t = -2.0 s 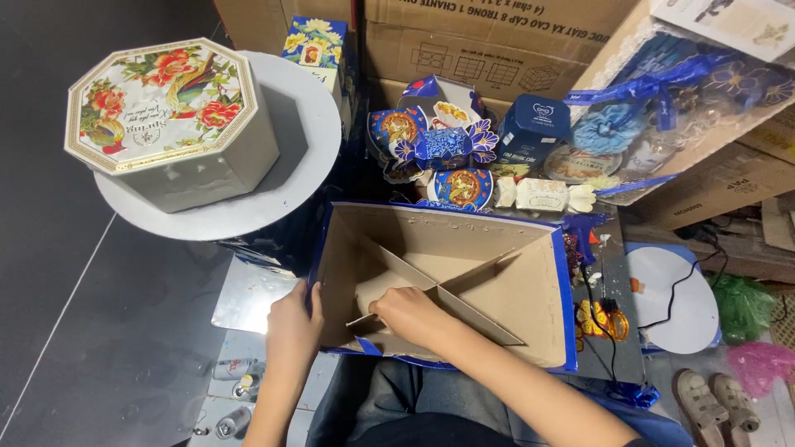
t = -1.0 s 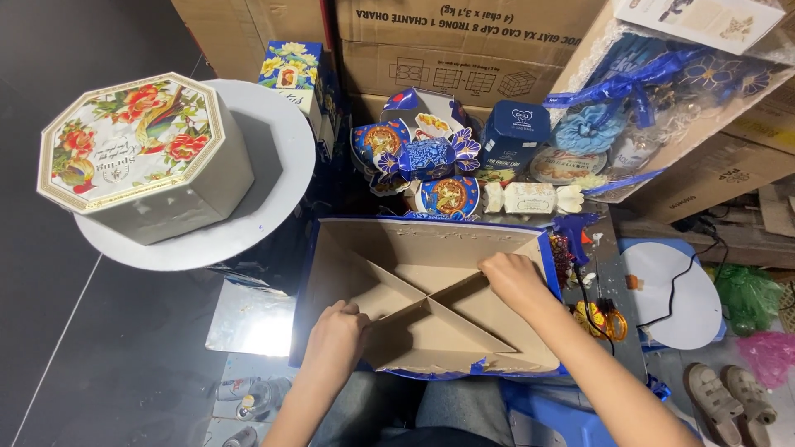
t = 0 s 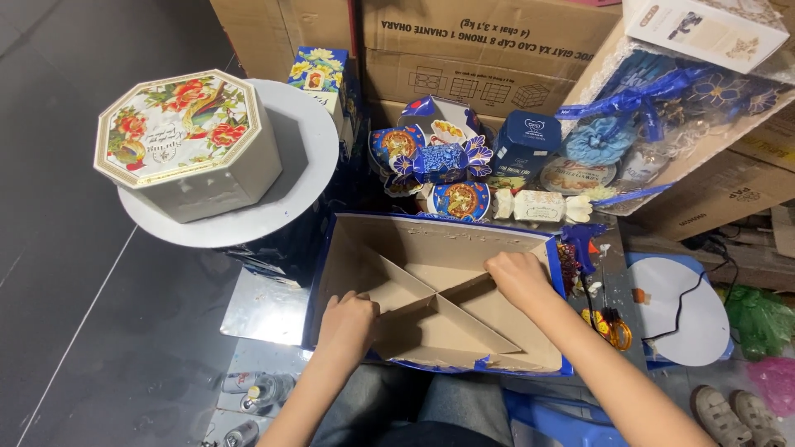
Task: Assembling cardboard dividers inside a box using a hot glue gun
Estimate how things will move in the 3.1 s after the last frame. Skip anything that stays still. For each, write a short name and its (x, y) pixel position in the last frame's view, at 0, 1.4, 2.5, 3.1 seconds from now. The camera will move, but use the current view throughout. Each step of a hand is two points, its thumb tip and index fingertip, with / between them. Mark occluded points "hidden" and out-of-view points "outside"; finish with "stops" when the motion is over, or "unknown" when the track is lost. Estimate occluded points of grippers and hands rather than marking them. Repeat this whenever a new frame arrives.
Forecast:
blue open box with brown interior: (440, 293) (520, 283) (600, 266) (632, 267)
X-shaped cardboard divider: (437, 294) outside stops
flat cardboard sheet: hidden (378, 355) (324, 354) (294, 381)
left hand: (368, 321)/(368, 326) (337, 383)/(335, 399) (285, 396)/(279, 434) outside
right hand: (512, 272)/(500, 276) (555, 394)/(523, 368) (642, 375)/(629, 371) (669, 392)/(658, 390)

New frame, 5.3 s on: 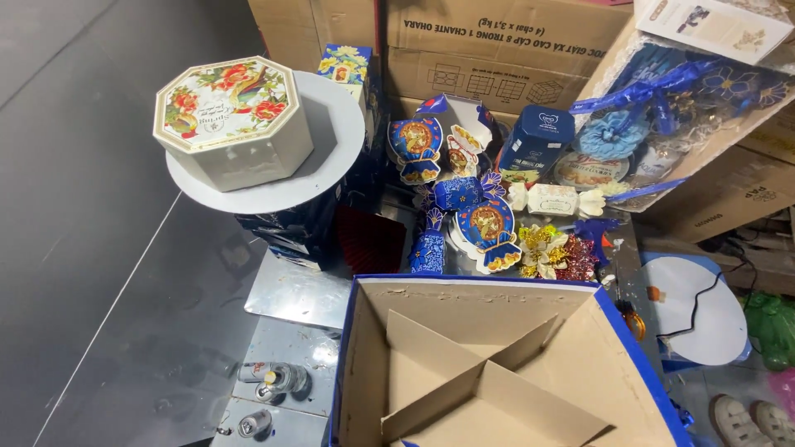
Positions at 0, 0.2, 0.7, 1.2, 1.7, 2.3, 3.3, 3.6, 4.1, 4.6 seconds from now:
blue open box with brown interior: hidden (472, 356) (452, 341) (451, 332) (447, 319) (446, 328) (447, 328) (447, 325) (444, 324) (434, 323)
flat cardboard sheet: hidden (162, 384) (258, 369) (297, 351) (306, 337) (304, 344) stops
blue candy-shaped box: (430, 252) (430, 252) (430, 252) (430, 252) (432, 241) (435, 186) (422, 120) stops
blue money-bag-shaped box: (486, 226) (486, 226) (486, 226) (486, 226) (486, 226) (486, 226) (491, 235) (473, 172) (494, 102) (489, 98)
red pleated paper fan: (370, 241) (370, 241) (370, 241) (370, 241) (370, 241) (370, 241) (370, 241) (370, 241) (370, 241) (360, 219)
left hand: (14, 347)/(62, 370) (153, 281)/(184, 317) (286, 289)/(311, 314) (326, 298)/(332, 295) (328, 288)/(334, 296) (333, 297)/(334, 295) (334, 291)/(332, 295) (334, 293)/(331, 297) stops

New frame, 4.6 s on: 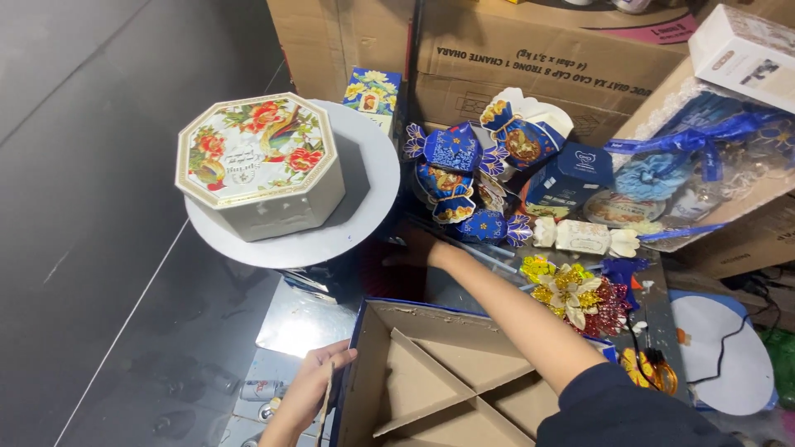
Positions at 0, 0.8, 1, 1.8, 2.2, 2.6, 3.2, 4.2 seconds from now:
blue open box with brown interior: (466, 382) (479, 378) (479, 372) (496, 341) (494, 344) (501, 294) stops
flat cardboard sheet: (327, 400) (331, 397) (328, 386) (326, 367) (331, 365) (331, 362) (326, 386) (484, 379)
red pleated paper fan: (391, 267) (459, 122) stops
left hand: (357, 350)/(355, 342) (358, 324)/(332, 344) (352, 317)/(375, 339) (368, 294)/(382, 304) (378, 295)/(385, 294) (363, 284)/(369, 287) (360, 330)/(362, 366) (547, 214)/(504, 232)
right hand: (383, 262)/(382, 232) (503, 118)/(541, 61) (625, 304)/(681, 344) (621, 346)/(641, 374) (615, 360)/(621, 387) (614, 311)/(618, 334) (750, 367)/(733, 347) outside

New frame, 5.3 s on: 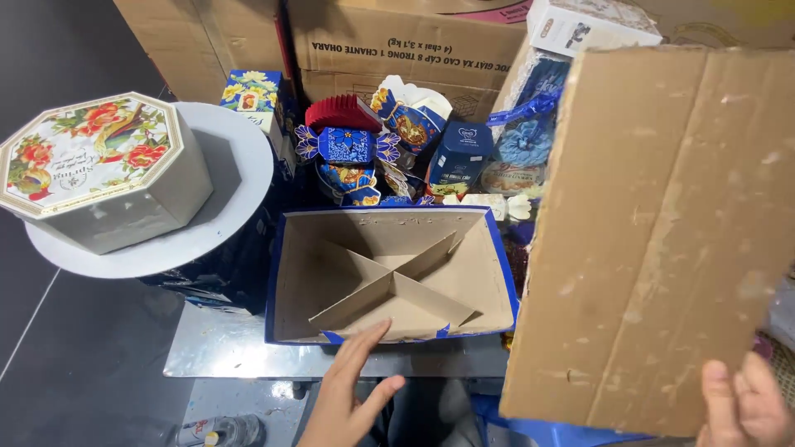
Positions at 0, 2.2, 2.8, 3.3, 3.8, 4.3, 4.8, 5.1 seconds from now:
flat cardboard sheet: (658, 242) (186, 372) stops
blue hot glue gun: (522, 232) (561, 220) (725, 231) (546, 270) (450, 271) (472, 276) (496, 267) (553, 289)
left hand: (401, 380)/(392, 325) (326, 376)/(306, 352) (352, 348)/(369, 339) (499, 343)/(491, 286) (441, 283)/(473, 290) (481, 299)/(480, 284) (503, 298)/(483, 296) (556, 323)/(532, 308)
right hand: (699, 363)/(713, 341) (548, 234)/(571, 229) (706, 240)/(701, 244) (549, 290)/(516, 313) (540, 337)/(553, 321) (539, 311)/(537, 307) (554, 365)/(528, 364) (575, 324)/(523, 291)

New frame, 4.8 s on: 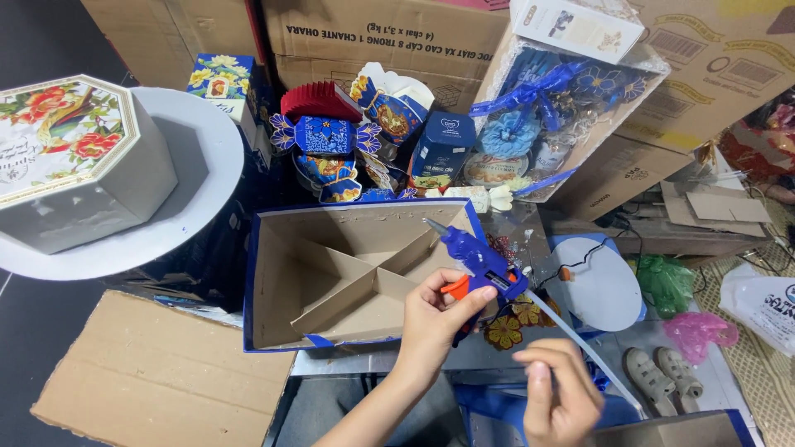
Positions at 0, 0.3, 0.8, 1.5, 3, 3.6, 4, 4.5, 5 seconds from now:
blue hot glue gun: (482, 261) (539, 282) (519, 254) (426, 249) (429, 241) (433, 240) (436, 239) (441, 237) (446, 234)
left hand: (489, 292)/(469, 290) (542, 316)/(518, 302) (427, 336)/(412, 316) (306, 336)/(313, 319) (313, 311)/(319, 310) stops
right hand: (540, 359)/(514, 358) (560, 316)/(508, 284) (532, 255)/(503, 262) (425, 250)/(426, 271) (430, 241)/(432, 267) (435, 242)/(439, 262) (437, 241)/(437, 262) (444, 238)/(438, 260) (448, 235)/(446, 259)

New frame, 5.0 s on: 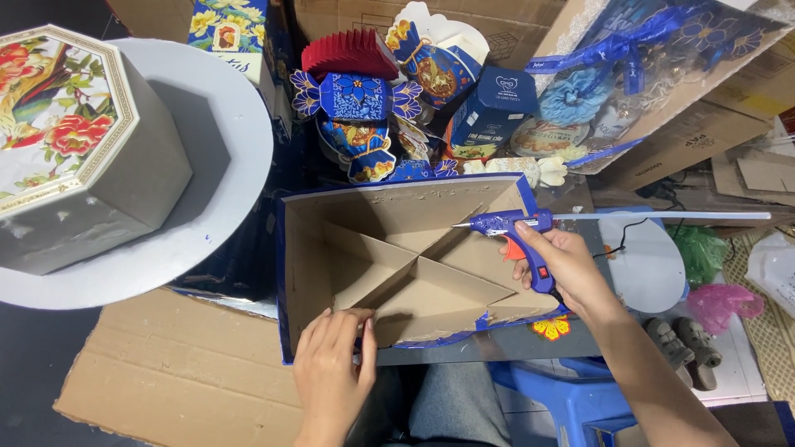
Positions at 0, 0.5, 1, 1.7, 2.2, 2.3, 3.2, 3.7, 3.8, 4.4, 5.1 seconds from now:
blue hot glue gun: (512, 223) (518, 219) (524, 214) (524, 207) (522, 213) (519, 213) (490, 236) (495, 232) stops
left hand: (366, 322)/(371, 321) (367, 321)/(371, 319) (367, 319)/(371, 316) (368, 319)/(371, 318) (370, 318)/(368, 317) (374, 313)/(369, 307) (371, 288)/(369, 300) (369, 287)/(368, 300) stops
right hand: (515, 225)/(509, 251) (521, 221)/(519, 248) (528, 216)/(520, 240) (529, 215)/(518, 228) (501, 229)/(505, 240) (498, 230)/(509, 249) (473, 245)/(488, 273) (478, 240)/(490, 268) (480, 240)/(494, 268) (476, 243)/(490, 269) (476, 240)/(488, 265)

